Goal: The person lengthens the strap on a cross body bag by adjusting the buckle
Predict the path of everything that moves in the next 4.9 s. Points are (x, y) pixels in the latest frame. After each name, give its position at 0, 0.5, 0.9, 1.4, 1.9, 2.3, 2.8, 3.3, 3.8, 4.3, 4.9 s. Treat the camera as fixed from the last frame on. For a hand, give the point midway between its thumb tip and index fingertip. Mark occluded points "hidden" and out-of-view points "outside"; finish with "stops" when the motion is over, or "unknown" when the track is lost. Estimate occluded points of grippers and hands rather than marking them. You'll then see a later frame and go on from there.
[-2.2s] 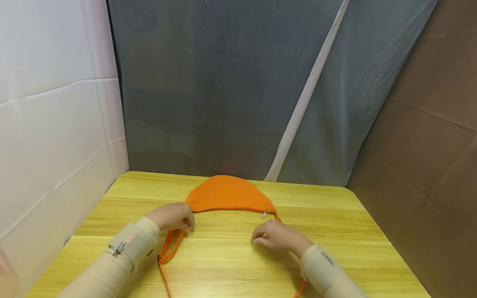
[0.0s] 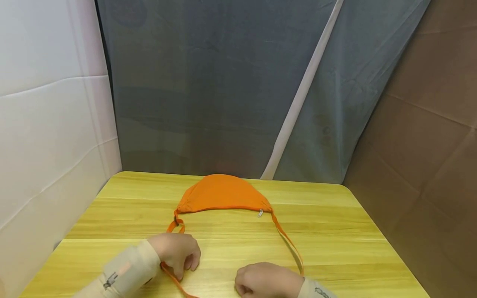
left hand: (173, 272) (171, 269) (172, 268) (177, 263) (175, 253) (181, 244) (183, 231) (179, 230) (175, 225) stops
right hand: (234, 293) outside outside (236, 291) (250, 263) (251, 245) (257, 245) (250, 246) (261, 233) (268, 234) (275, 234)

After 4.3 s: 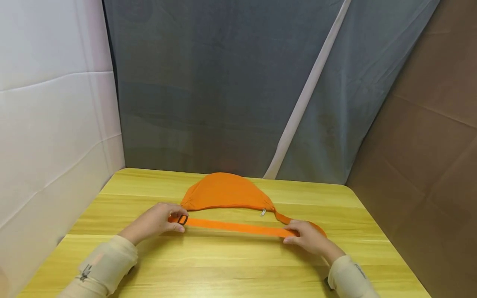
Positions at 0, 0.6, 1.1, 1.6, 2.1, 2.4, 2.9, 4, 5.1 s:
right hand: (271, 234) (277, 234) (276, 237) (276, 237) (274, 226) (270, 222) (267, 221) (259, 219) (249, 216)

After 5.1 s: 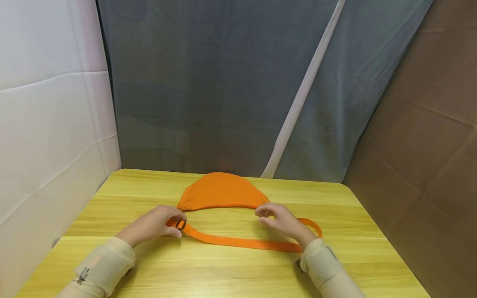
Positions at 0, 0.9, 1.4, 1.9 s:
right hand: (247, 215) (240, 215) (237, 216) (234, 216)

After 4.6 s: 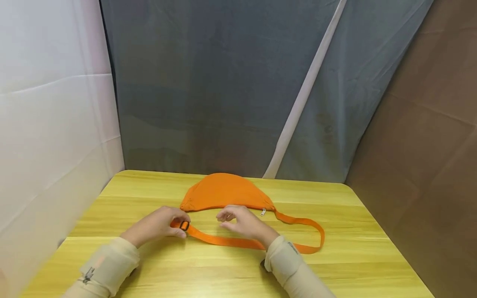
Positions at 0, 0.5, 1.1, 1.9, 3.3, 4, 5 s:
right hand: (208, 221) (204, 222) (198, 223) (190, 224) (185, 226) stops

